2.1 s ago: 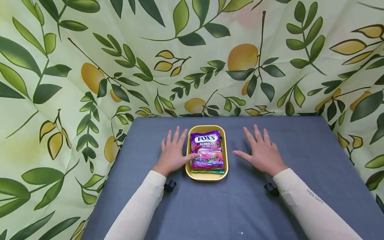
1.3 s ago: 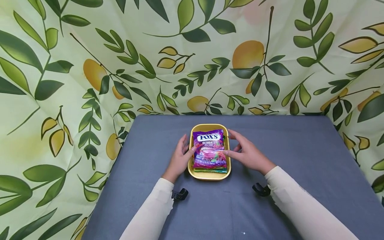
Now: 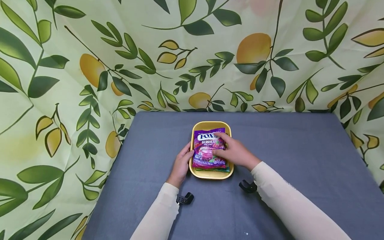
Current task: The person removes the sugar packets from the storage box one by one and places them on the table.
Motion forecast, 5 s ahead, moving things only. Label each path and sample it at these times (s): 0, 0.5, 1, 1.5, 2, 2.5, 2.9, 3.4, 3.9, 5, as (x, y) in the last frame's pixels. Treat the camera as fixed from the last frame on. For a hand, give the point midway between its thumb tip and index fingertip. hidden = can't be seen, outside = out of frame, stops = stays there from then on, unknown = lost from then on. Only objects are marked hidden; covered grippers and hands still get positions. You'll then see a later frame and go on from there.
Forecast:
purple Fox's Berries candy packet: (209, 148) (209, 148) (209, 147) (211, 145) (216, 141) (225, 136) (232, 135) (242, 133) (250, 133) (252, 138)
right hand: (215, 143) (213, 144) (214, 144) (216, 141) (223, 137) (232, 131) (241, 131) (251, 129) (260, 127) (260, 132)

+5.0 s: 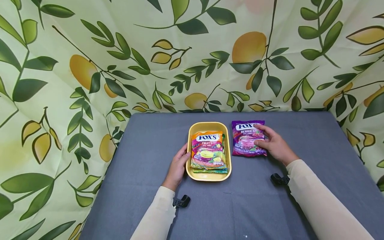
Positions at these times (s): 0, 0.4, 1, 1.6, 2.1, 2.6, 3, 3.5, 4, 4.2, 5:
right hand: (257, 132) (257, 132) (258, 133) (266, 133) (273, 133) (274, 130) (268, 128) (250, 130) (228, 136) (222, 138) (212, 139)

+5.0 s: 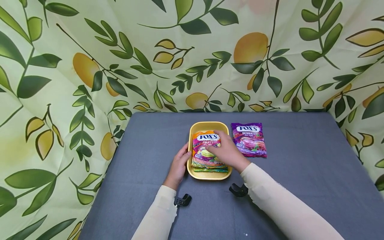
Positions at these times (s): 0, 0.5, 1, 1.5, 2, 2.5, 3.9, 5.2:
orange Fox's Fruits candy packet: (209, 149) (208, 150) (208, 149) (208, 149) (208, 149) (208, 149) (216, 139) (238, 134)
right hand: (213, 139) (211, 141) (209, 141) (207, 144) (209, 143) (211, 143) (223, 134) (250, 126)

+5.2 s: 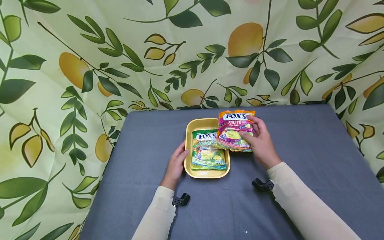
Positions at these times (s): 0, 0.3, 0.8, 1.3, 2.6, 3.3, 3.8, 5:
orange Fox's Fruits candy packet: (235, 131) (241, 131) (249, 130) (262, 130) (284, 136) stops
right hand: (247, 123) (253, 121) (265, 120) (279, 121) (298, 126) (295, 127) (304, 130) (311, 125)

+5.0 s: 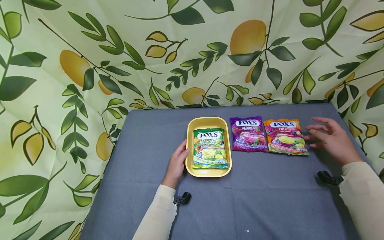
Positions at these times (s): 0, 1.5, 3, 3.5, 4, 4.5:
right hand: (314, 124) (258, 127) (215, 136) (213, 137) stops

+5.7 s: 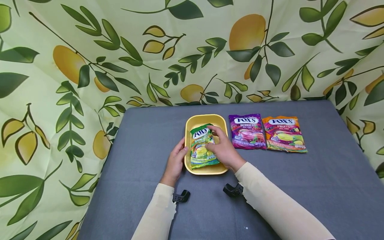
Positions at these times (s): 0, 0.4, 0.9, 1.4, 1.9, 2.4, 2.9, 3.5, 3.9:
green Fox's Spring Tea candy packet: (205, 145) (204, 145) (203, 146) (203, 145) (208, 142) (214, 142) (226, 142) (244, 143) (256, 153)
right hand: (208, 135) (209, 136) (208, 139) (209, 139) (216, 134) (224, 134) (236, 133) (256, 135) (268, 143)

